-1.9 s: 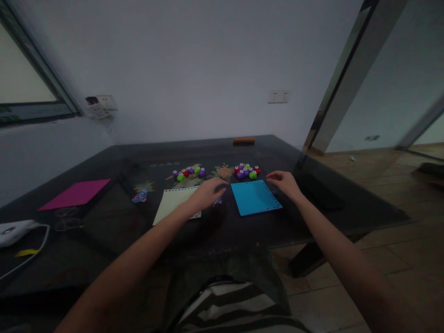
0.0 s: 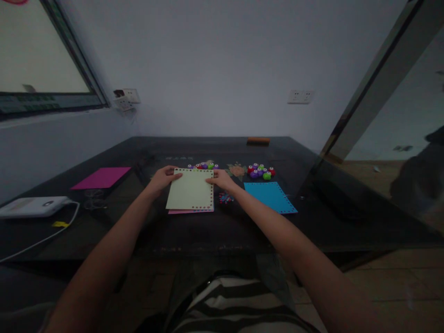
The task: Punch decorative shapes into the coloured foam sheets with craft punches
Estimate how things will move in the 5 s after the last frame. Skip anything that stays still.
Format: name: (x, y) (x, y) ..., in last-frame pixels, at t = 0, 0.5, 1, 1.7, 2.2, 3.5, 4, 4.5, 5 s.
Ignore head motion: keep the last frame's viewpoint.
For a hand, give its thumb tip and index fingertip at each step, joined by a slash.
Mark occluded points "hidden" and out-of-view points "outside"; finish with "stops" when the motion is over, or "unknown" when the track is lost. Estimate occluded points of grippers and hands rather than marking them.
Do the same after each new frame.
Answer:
pale green foam sheet: (191, 190) (202, 175) (201, 175) (201, 176) (201, 176) (172, 151) (161, 151) (160, 150) (168, 153)
left hand: (184, 175)/(181, 171) (195, 190)/(199, 182) (196, 194)/(198, 186) (196, 196)/(195, 194) (197, 196)/(195, 196) (181, 170)/(179, 169) (179, 168)/(179, 168) (179, 168)/(178, 167) (184, 171)/(183, 171)
right hand: (206, 181)/(205, 178) (214, 166)/(216, 165) (214, 164)/(220, 167) (214, 163)/(219, 166) (215, 163)/(219, 167) (221, 158)/(219, 167) (204, 169)/(201, 164) (202, 172)/(199, 167) (204, 172)/(207, 169)

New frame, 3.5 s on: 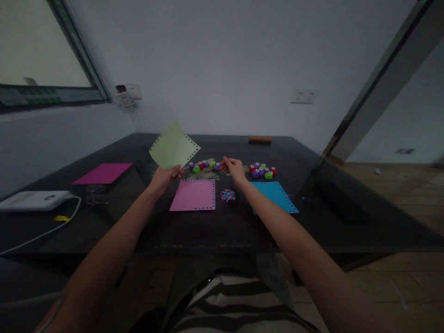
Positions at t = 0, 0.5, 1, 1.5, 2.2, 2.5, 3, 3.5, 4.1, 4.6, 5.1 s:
pale green foam sheet: (174, 148) (166, 147) (166, 147) (174, 150) (192, 149) (206, 150) (210, 151) (211, 151) (210, 152) (215, 155) (216, 155)
red craft punch: (201, 166) (201, 166) (202, 167) (207, 168) (219, 172) (227, 174) stops
left hand: (183, 167)/(181, 166) (181, 165)/(181, 165) (181, 165)/(180, 165) (185, 168)/(185, 168) (202, 168)/(202, 170) (216, 169)/(216, 168) (217, 174)/(217, 176) (219, 175)/(217, 171) (218, 175)/(216, 170) (221, 178)/(220, 170) (221, 179)/(219, 171)
right hand: (223, 157)/(221, 165) (205, 167)/(203, 162) (204, 170)/(201, 165) (205, 170)/(208, 167) (213, 177)/(214, 170) (226, 175)/(227, 170) (225, 179)/(227, 174) stops

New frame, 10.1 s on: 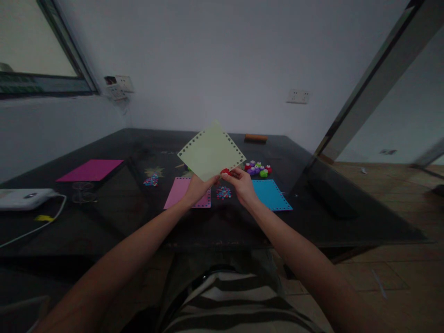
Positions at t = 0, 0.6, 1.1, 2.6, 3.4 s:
pale green foam sheet: (212, 153) (211, 152) (211, 152) (209, 151) (208, 239)
left hand: (219, 176)/(218, 175) (217, 175)/(216, 175) (219, 176)/(217, 175) (217, 175)/(216, 175) (212, 192)/(218, 181)
right hand: (222, 175)/(224, 172) (221, 175)/(223, 172) (221, 176)/(223, 172) (222, 176)/(224, 171) (229, 188)/(227, 174)

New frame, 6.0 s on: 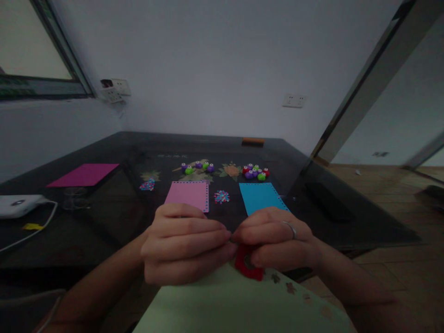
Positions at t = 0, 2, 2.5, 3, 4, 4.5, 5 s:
pale green foam sheet: hidden (233, 309) (232, 306) (232, 306) (232, 306) (229, 301) (234, 202)
red craft punch: hidden (250, 265) (249, 261) (249, 265) (247, 261) (244, 249) hidden

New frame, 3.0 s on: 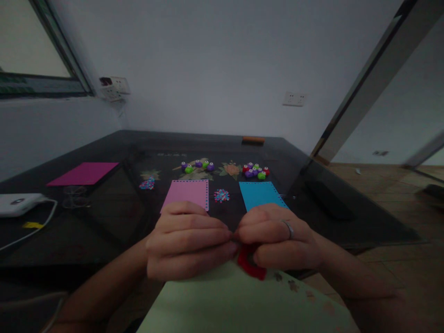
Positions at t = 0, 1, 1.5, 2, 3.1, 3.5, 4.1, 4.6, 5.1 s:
pale green foam sheet: (233, 303) (233, 302) (230, 297) (235, 200) (208, 154) (209, 153) (201, 154) (196, 156) (200, 157)
red craft punch: (250, 262) (248, 258) (245, 246) hidden (230, 176) (231, 176) (232, 177) (248, 166) (261, 166)
right hand: (265, 268)/(254, 269) (259, 270)/(251, 268) (251, 263)/(241, 255) (232, 187)/(229, 181) (224, 180)/(227, 177) (225, 181)/(227, 176) (225, 181)/(225, 173) (240, 167)/(241, 163) (254, 169)/(255, 167)

